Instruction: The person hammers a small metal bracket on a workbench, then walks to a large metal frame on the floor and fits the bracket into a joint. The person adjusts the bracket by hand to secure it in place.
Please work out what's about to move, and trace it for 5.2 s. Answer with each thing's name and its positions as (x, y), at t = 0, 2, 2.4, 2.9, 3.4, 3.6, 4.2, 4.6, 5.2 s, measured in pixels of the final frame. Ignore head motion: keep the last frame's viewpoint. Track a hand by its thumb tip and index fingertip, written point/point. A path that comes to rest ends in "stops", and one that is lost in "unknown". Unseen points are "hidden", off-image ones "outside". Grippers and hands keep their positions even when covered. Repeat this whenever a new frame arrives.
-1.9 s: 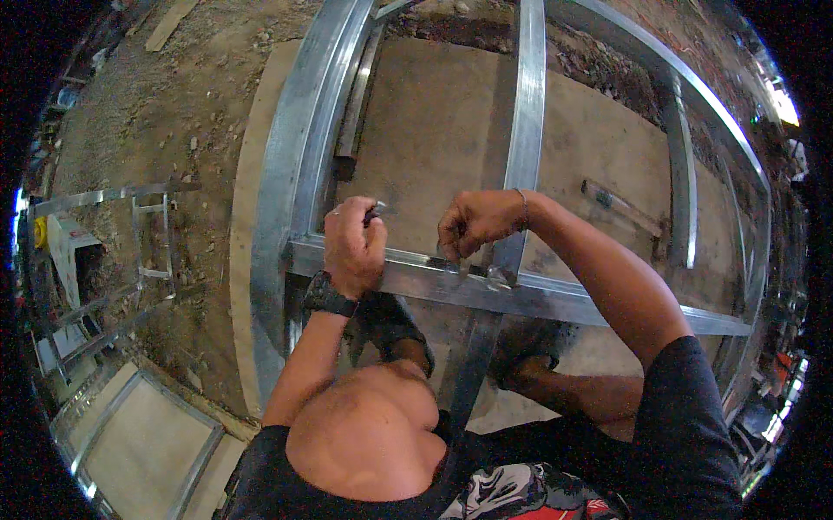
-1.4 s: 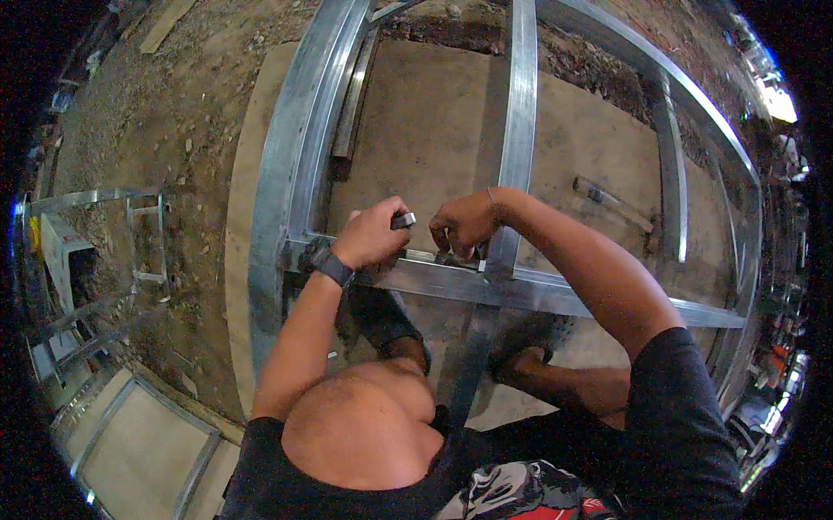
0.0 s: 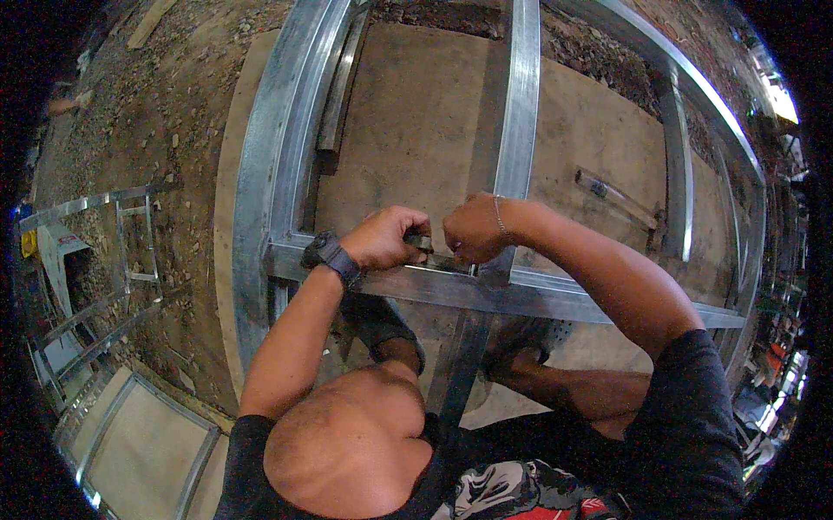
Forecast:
right hand: (465, 259)/(472, 253) (455, 259)/(450, 257) (468, 265)/(466, 254) (466, 259)/(461, 250) (472, 259)/(466, 259) (473, 264)/(467, 262) (468, 259)/(460, 256) (467, 255)/(463, 254) (466, 250)/(456, 247)

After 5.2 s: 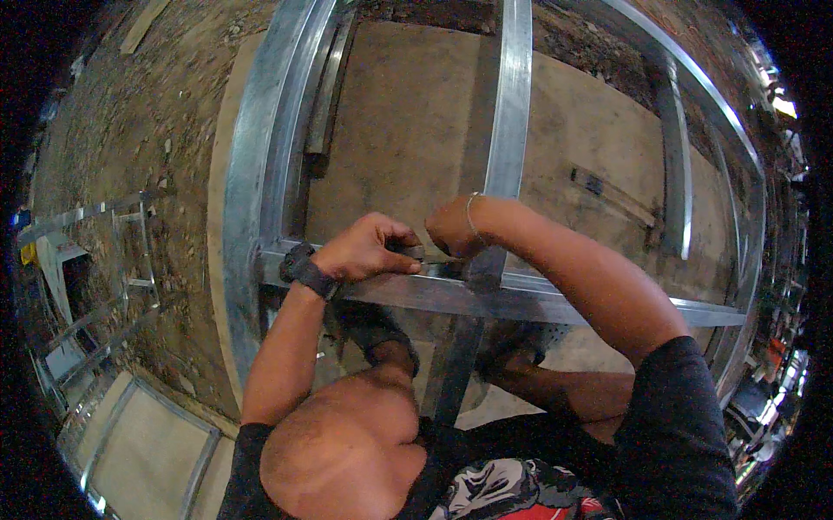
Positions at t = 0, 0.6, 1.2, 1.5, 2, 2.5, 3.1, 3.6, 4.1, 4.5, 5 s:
left hand: (417, 273)/(415, 260) (423, 274)/(420, 264) (420, 273)/(416, 263) (422, 274)/(418, 264) (414, 270)/(418, 261) (397, 262)/(413, 258) (388, 253)/(411, 238) (388, 255)/(413, 237) (387, 250)/(411, 236) (404, 256)/(413, 230) (411, 259)/(410, 251)
right hand: (460, 252)/(450, 249) (466, 260)/(456, 265) (459, 266)/(455, 259) (459, 259)/(455, 255) (454, 261)/(449, 261) (458, 264)/(454, 259) (462, 263)/(448, 263) (457, 265)/(458, 259) (459, 260)/(447, 259) stops

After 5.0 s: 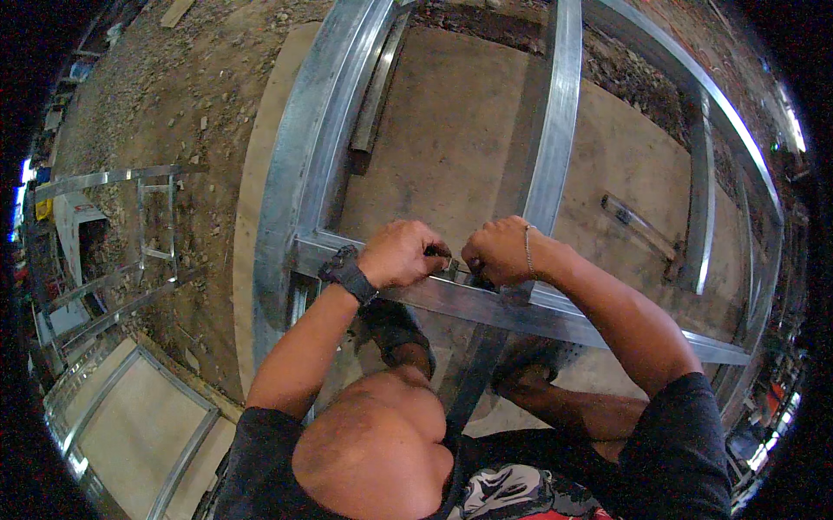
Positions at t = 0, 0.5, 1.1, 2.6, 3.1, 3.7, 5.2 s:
slim black tool with silver tip: (436, 252) (435, 246) (415, 264) (414, 281) (410, 276) (406, 277) (425, 278)
left hand: (442, 265)/(442, 257) (431, 261)/(447, 252) (415, 268)/(431, 258) (420, 287)/(427, 267) (423, 275)/(425, 266) (421, 275)/(423, 269) (435, 283)/(441, 272)
right hand: (488, 271)/(481, 266) (487, 272)/(463, 263) (488, 276)/(487, 270) (503, 289)/(494, 281) (497, 290)/(488, 282) (489, 285)/(487, 282) (481, 254)/(461, 247)

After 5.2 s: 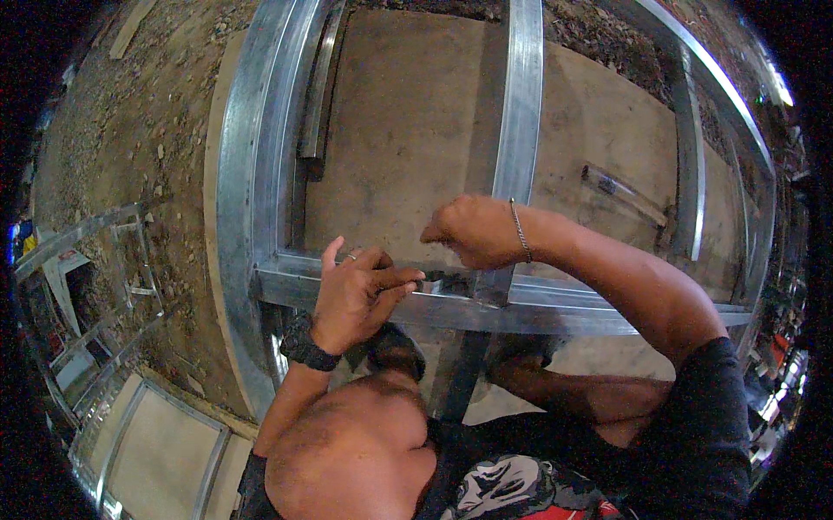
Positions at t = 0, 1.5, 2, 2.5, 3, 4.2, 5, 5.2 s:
small metal bracket: (449, 281) (417, 278) stops
slim black tool with silver tip: (397, 287) (367, 271) (368, 268) (367, 270) (362, 291) (366, 299) (363, 295) (362, 293)
left hand: (408, 291)/(414, 277) (378, 289)/(389, 276) (384, 283)/(390, 280) (381, 280)/(387, 271) (378, 298)/(383, 278) (390, 301)/(386, 283) (383, 294)/(383, 282) (381, 292)/(380, 281)
right hand: (454, 254)/(432, 248) (445, 293)/(438, 284) (447, 288)/(439, 282) (446, 290)/(440, 284) (447, 288)/(442, 280) (450, 292)/(449, 289) stops

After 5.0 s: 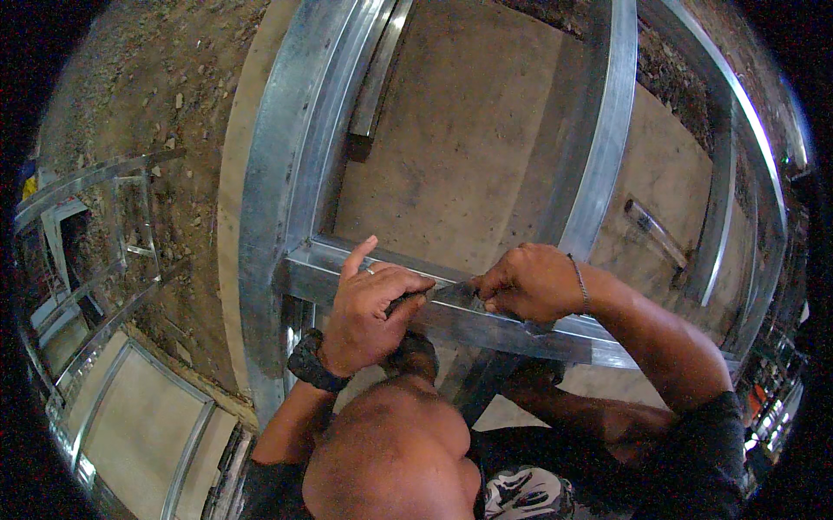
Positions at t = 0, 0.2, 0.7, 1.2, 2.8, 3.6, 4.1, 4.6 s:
small metal bracket: (457, 294) (457, 293) (456, 293) (453, 291) (449, 282) stops
slim black tool with silver tip: (404, 300) (402, 297) (398, 305) (396, 291) (397, 275) stops
left hand: (425, 302)/(427, 289) (422, 299)/(424, 287) (415, 301)/(421, 292) (409, 295)/(417, 286) (376, 278)/(406, 269) (380, 278)/(412, 264) stops
right hand: (492, 308)/(488, 302) (491, 309)/(487, 302) (492, 306)/(487, 300) (491, 306)/(487, 298) (479, 294)/(474, 280) stops

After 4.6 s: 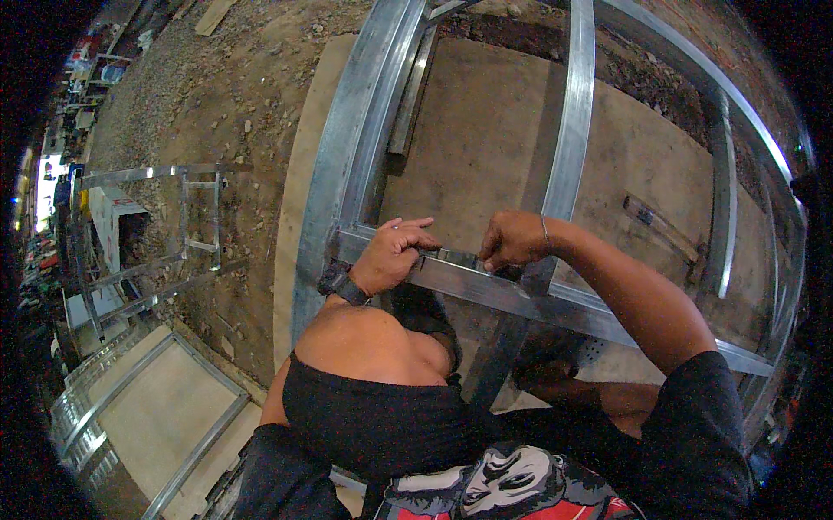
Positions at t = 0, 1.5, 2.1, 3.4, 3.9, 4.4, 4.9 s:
left hand: (412, 252)/(434, 248) (408, 252)/(432, 246) (409, 252)/(433, 247) (408, 252)/(431, 247) (410, 257)/(433, 255) (420, 266)/(444, 262) (443, 267)/(442, 254)
right hand: (490, 271)/(482, 260) (487, 269)/(483, 260) (488, 269)/(483, 261) (486, 269)/(483, 259) (491, 273)/(491, 267) (503, 279)/(502, 275) (497, 278)/(497, 273)

